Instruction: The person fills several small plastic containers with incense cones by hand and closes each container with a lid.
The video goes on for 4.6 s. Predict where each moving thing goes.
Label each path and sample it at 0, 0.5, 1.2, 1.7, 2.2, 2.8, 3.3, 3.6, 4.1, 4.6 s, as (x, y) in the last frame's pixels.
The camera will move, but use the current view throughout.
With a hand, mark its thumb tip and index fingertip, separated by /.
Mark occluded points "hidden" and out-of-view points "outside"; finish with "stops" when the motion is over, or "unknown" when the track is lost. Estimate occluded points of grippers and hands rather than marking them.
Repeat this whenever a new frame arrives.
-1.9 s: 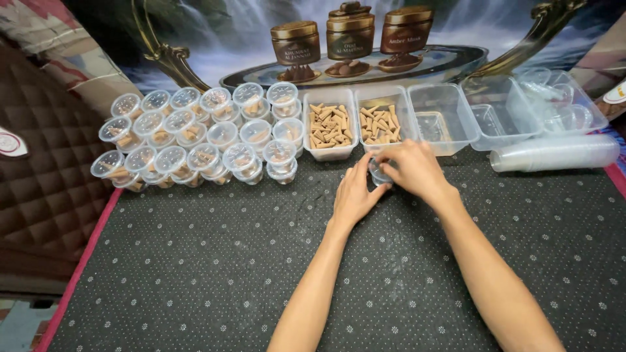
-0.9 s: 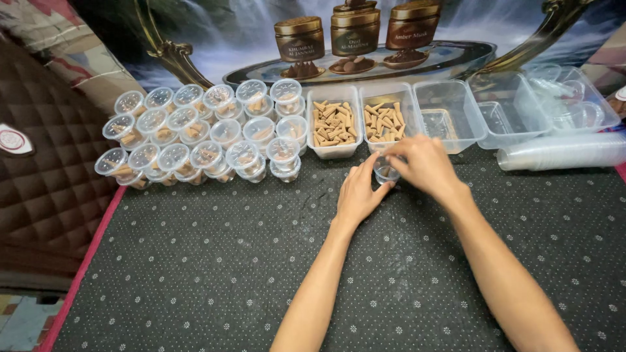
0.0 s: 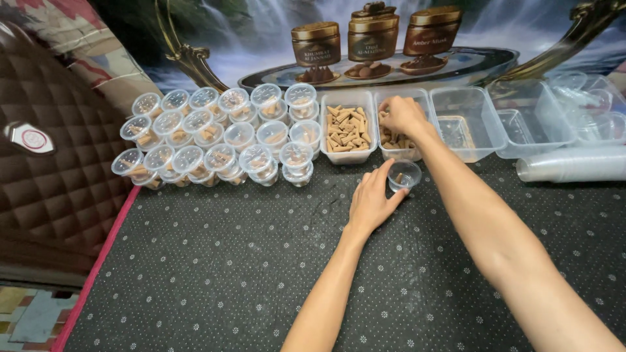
tan incense cone: (383, 113) (404, 159) (398, 175) (397, 174) (396, 175) (396, 175) (396, 175) hidden hidden hidden
tan incense cone: hidden hidden hidden hidden hidden hidden (412, 167) (404, 178) stops
right hand: (377, 122)/(378, 119) (407, 165)/(404, 159) (405, 172)/(406, 170) (405, 172)/(405, 169) (396, 124)/(403, 118) (402, 117)/(406, 111) (412, 174)/(415, 172) (408, 179)/(409, 177) (410, 165)/(408, 163) (389, 119)/(391, 117)

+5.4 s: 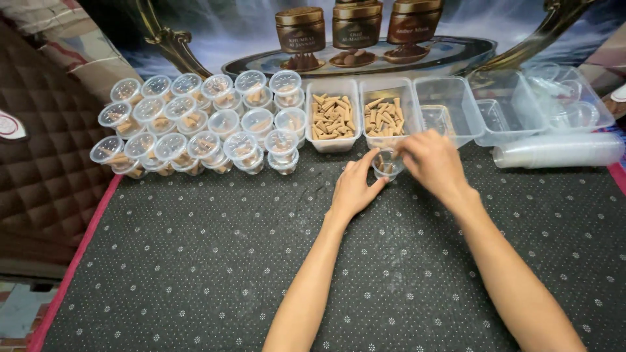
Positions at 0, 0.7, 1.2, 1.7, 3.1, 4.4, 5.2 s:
small clear plastic cup: (387, 164) (390, 165) (490, 190) (564, 182) (552, 177) (561, 176) (561, 176)
round clear plastic lid: hidden hidden hidden hidden outside (566, 194) (558, 206)
tan incense cone: (397, 154) (393, 163) (489, 190) (565, 185) hidden hidden hidden
left hand: (386, 182)/(378, 150) (388, 183)/(381, 151) (484, 207)/(479, 175) (559, 200)/(549, 165) (546, 197)/(536, 162) (554, 187)/(553, 182) (565, 192)/(576, 186)
right hand: (404, 156)/(398, 152) (405, 166)/(400, 164) (503, 190)/(494, 187) (598, 131)/(589, 126) outside (579, 181)/(572, 167) (559, 190)/(556, 179)

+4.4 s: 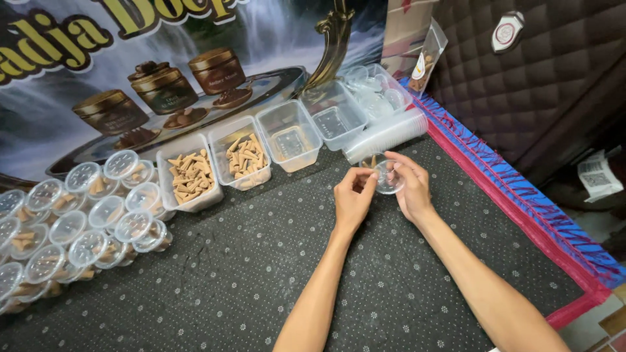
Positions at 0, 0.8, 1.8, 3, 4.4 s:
round clear plastic lid: (388, 177) (387, 190) (382, 188) stops
right hand: (394, 163)/(387, 152) (387, 174)/(383, 165) stops

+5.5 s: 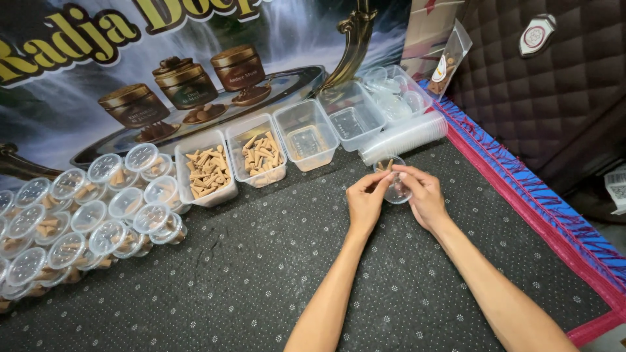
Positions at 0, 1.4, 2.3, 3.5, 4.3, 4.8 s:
right hand: (401, 175)/(395, 166) (398, 176)/(394, 168) (401, 175)/(399, 168) (405, 172)/(399, 161) (406, 172)/(400, 162) (406, 170)/(408, 165)

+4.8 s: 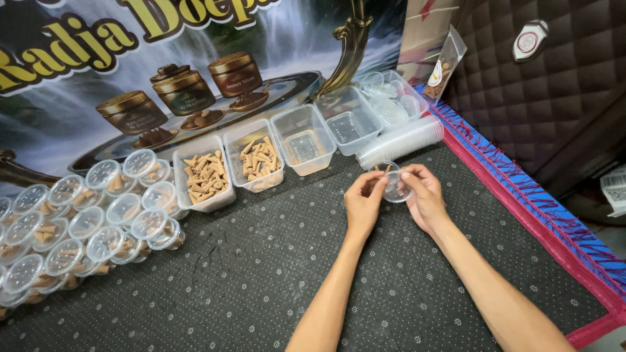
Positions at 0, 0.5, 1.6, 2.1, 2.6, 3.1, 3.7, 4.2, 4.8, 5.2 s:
round clear plastic lid: (395, 187) (397, 189) (394, 189) (392, 186) (395, 190) (395, 191) (395, 189) (416, 179) (394, 171) (392, 175)
left hand: (386, 180)/(385, 172) (395, 184)/(393, 173) (389, 179)/(391, 173) (386, 180)/(383, 169) (395, 185)/(394, 173) (389, 181)/(389, 174) (387, 181)/(387, 173) (389, 180)/(386, 171) (390, 189)/(386, 180) (394, 190)/(386, 172)
right hand: (403, 174)/(405, 169) (403, 175)/(400, 168) (399, 176)/(393, 166) (398, 176)/(399, 170) (397, 177)/(396, 170) (399, 177)/(395, 168) (400, 176)/(394, 167) (422, 165)/(422, 162) (412, 167)/(405, 151) (392, 181)/(384, 163)

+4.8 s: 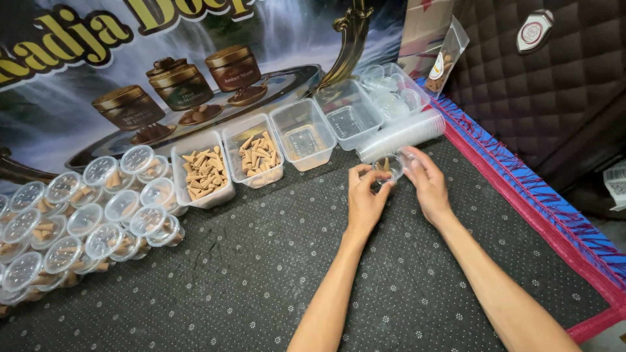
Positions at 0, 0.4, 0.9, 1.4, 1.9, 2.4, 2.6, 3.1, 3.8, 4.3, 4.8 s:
round clear plastic lid: (394, 165) (393, 170) (386, 174) (387, 163) (385, 167) (381, 173) stops
left hand: (390, 184)/(386, 175) (394, 185)/(386, 166) (390, 184)/(378, 167) (388, 178)/(379, 158) (378, 175)/(370, 157) (369, 172)/(369, 162) (368, 170)/(374, 163) (370, 167)/(370, 165) (370, 166)/(376, 165) (367, 165)/(372, 166) (370, 168)/(370, 165)
right hand: (413, 161)/(406, 145) (392, 176)/(384, 158) (390, 181)/(380, 163) (399, 169)/(402, 160) (388, 182)/(392, 156) (388, 179)/(393, 166) (379, 191)/(385, 162) (384, 185)/(386, 164) (381, 187)/(382, 163) (385, 185)/(388, 166) (385, 182)/(392, 170)

